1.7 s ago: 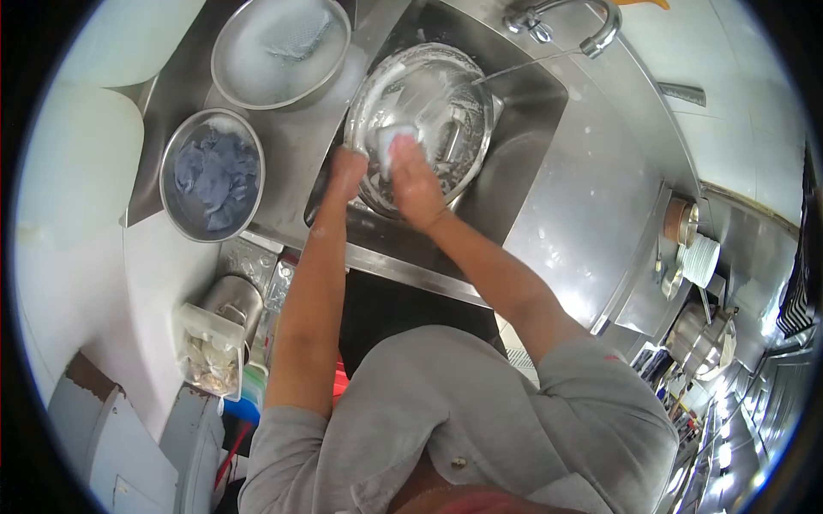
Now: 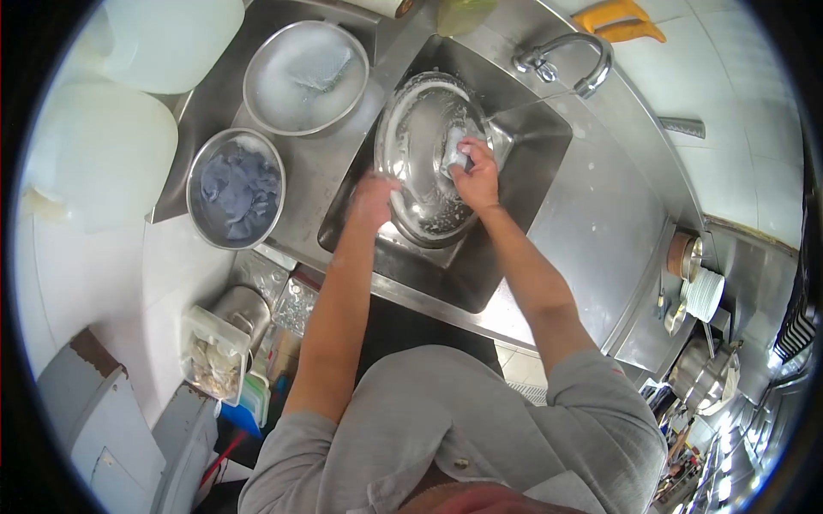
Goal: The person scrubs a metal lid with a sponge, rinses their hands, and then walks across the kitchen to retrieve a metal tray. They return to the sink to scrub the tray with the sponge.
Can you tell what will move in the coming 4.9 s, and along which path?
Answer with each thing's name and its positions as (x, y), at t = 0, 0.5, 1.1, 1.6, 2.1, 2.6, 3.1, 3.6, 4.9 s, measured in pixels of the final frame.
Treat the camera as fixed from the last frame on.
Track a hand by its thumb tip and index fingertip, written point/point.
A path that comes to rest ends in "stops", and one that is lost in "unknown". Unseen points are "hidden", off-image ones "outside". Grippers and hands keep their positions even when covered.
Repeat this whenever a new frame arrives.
soapy scouring sponge: (459, 152) (414, 196) (475, 131) (439, 122) (480, 134) (458, 112) (419, 175) (429, 167) (463, 121)
left hand: (396, 187)/(397, 175) (376, 199)/(378, 191) (371, 208)/(373, 202) (376, 211)/(377, 206) (368, 218)/(369, 214) (370, 211)/(369, 209) (375, 205)/(378, 201) (379, 205)/(380, 197) (379, 202)/(380, 192)
right hand: (458, 168)/(460, 150) (430, 211)/(419, 191) (462, 147)/(462, 129) (458, 145)/(457, 124) (473, 150)/(474, 132) (447, 134)/(442, 117) (414, 195)/(413, 170) (424, 203)/(423, 179) (467, 146)/(463, 126)

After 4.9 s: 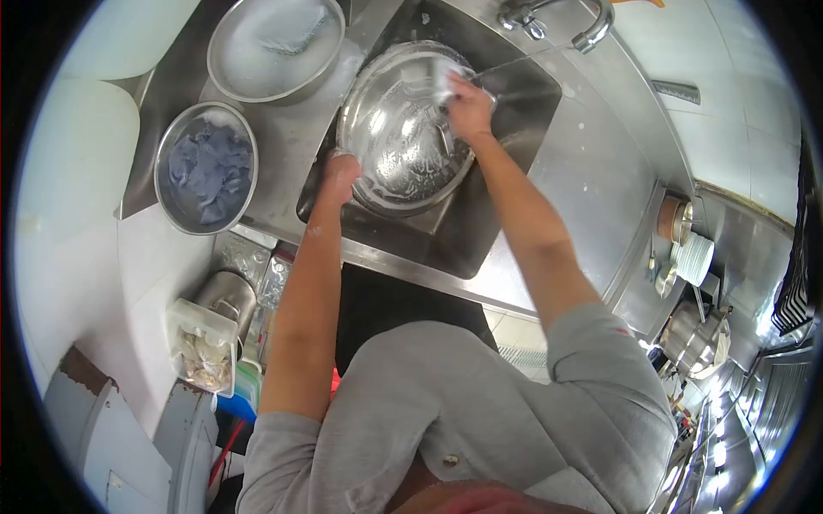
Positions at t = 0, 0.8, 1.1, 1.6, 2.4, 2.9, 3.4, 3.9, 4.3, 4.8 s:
soapy scouring sponge: (446, 80) (444, 84) (440, 86) (413, 94) (464, 83) (452, 55) (462, 66) (473, 72) (367, 109) (415, 57)
right hand: (452, 105)/(447, 85) (448, 100)/(444, 88) (439, 100)/(440, 92) (428, 97)/(426, 92) (459, 97)/(462, 91) (448, 71)/(448, 64) (457, 76)/(456, 66) (463, 72)/(465, 74) (374, 136)/(366, 122) (418, 65)/(421, 54)

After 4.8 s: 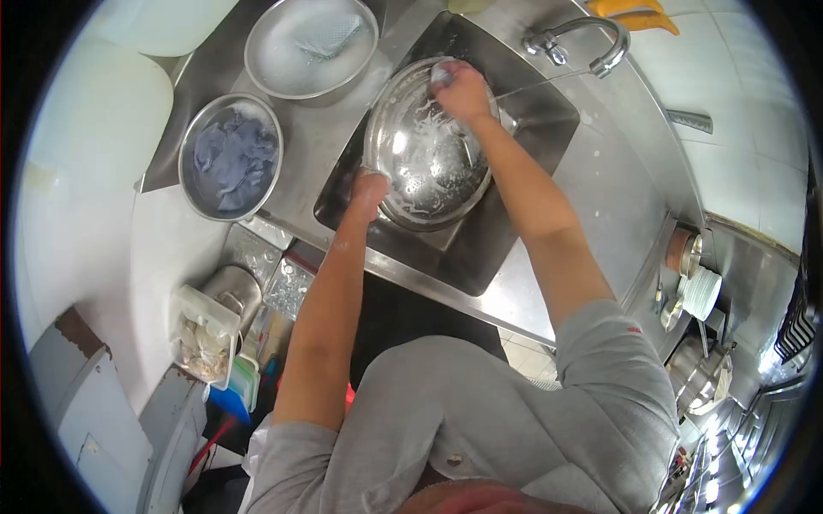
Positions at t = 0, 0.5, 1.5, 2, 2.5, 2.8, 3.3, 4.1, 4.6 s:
soapy scouring sponge: (441, 75) (465, 126) (474, 130) (422, 101) (481, 106) (485, 118) (486, 102) (421, 91) (451, 71)
left hand: (386, 186)/(384, 174) (388, 153)/(389, 136) (392, 177)/(392, 166) (375, 166)/(376, 172) (374, 173)/(376, 168) (373, 176)/(374, 170) (382, 163)/(382, 157) stops
right hand: (443, 82)/(448, 72) (463, 138)/(469, 121) (467, 152)/(469, 130) (429, 115)/(433, 94) (451, 115)/(467, 100) (471, 123)/(480, 120) (465, 115)/(474, 96) (413, 114)/(416, 87) (434, 94)/(442, 83)

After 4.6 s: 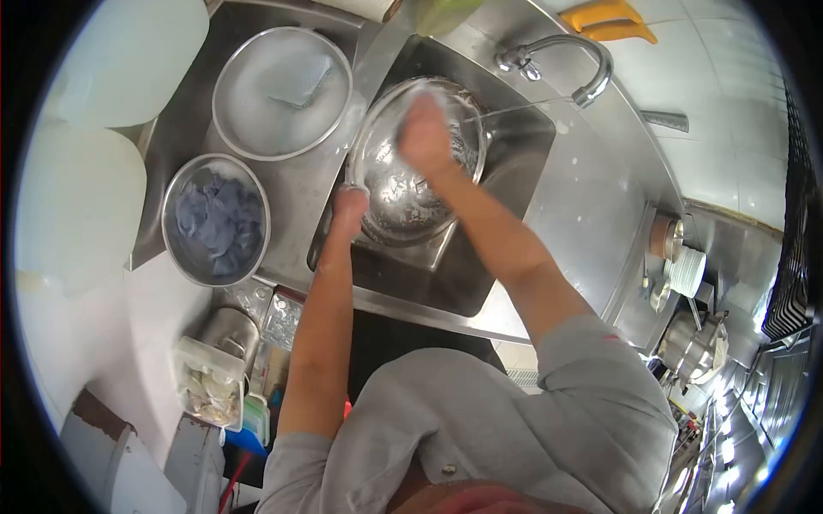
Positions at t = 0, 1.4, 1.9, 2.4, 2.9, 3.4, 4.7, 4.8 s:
soapy scouring sponge: (426, 98) (474, 139) (395, 155) (444, 105) (388, 164) (452, 134) (482, 160) (481, 145)
right hand: (410, 124)/(417, 111) (460, 148)/(461, 145) (391, 173)/(395, 141) (423, 134)/(429, 109) (393, 171)/(399, 148) (426, 151)/(450, 134) (476, 171)/(478, 166) (476, 168)/(480, 159)

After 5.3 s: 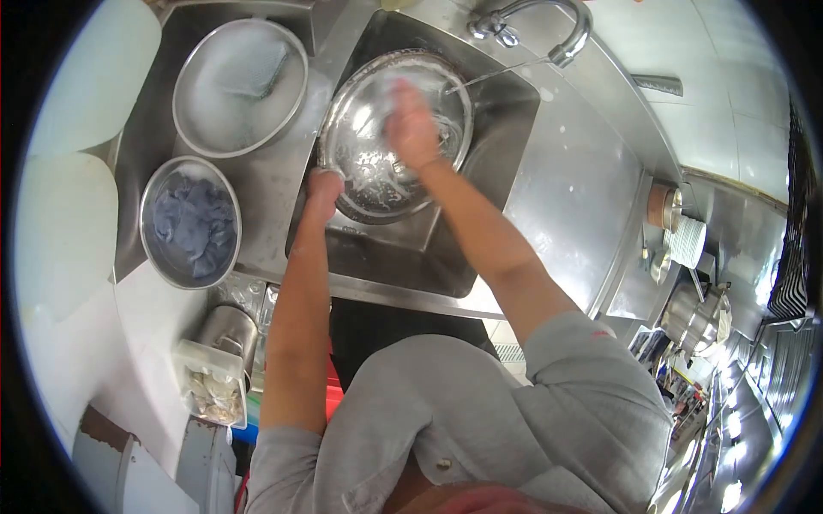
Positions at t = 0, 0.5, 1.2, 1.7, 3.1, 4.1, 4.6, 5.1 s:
domed metal lid: (396, 136) (400, 136) (392, 144) (389, 157) (386, 147) (387, 146) (385, 146) (386, 162)
soapy scouring sponge: (400, 89) (346, 127) (452, 112) (422, 140) (371, 77) (457, 141) (400, 227) (399, 89)
left hand: (339, 183)/(340, 174) (339, 179)/(340, 173) (342, 189)/(323, 163) (410, 135)/(399, 125) (341, 152)/(349, 184) (339, 147)/(347, 168) (339, 143)/(344, 156) (345, 150)/(335, 150)
right hand: (406, 113)/(404, 92) (344, 154)/(340, 143) (471, 100)/(456, 98) (431, 154)/(426, 138) (369, 91)/(374, 84) (455, 137)/(461, 137) (411, 214)/(412, 217) (400, 88)/(405, 75)

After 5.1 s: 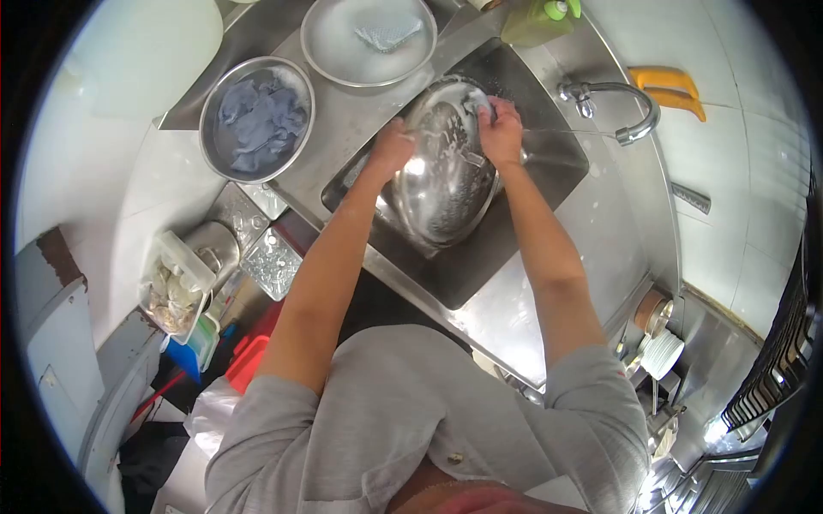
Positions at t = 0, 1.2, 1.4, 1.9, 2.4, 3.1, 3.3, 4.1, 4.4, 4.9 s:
soapy scouring sponge: (484, 109) (485, 102) (496, 103) (452, 95) (457, 96) (450, 105) (412, 191) (439, 103) (489, 92) (485, 119)
left hand: (415, 135)/(405, 132) (396, 137)/(393, 167) (397, 131)/(393, 161) (405, 130)/(398, 166) (402, 130)/(397, 165) (403, 116)/(402, 141) (402, 114)/(398, 131) (419, 106)/(409, 128) (411, 193)/(405, 184) (384, 194)/(374, 180)
right hand: (485, 108)/(493, 100) (487, 96)/(488, 95) (505, 93)/(503, 90) (447, 108)/(448, 104) (458, 104)/(458, 102) (439, 123)/(441, 121) (414, 214)/(412, 205) (452, 102)/(451, 102) (492, 92)/(491, 91) (487, 115)/(487, 116)

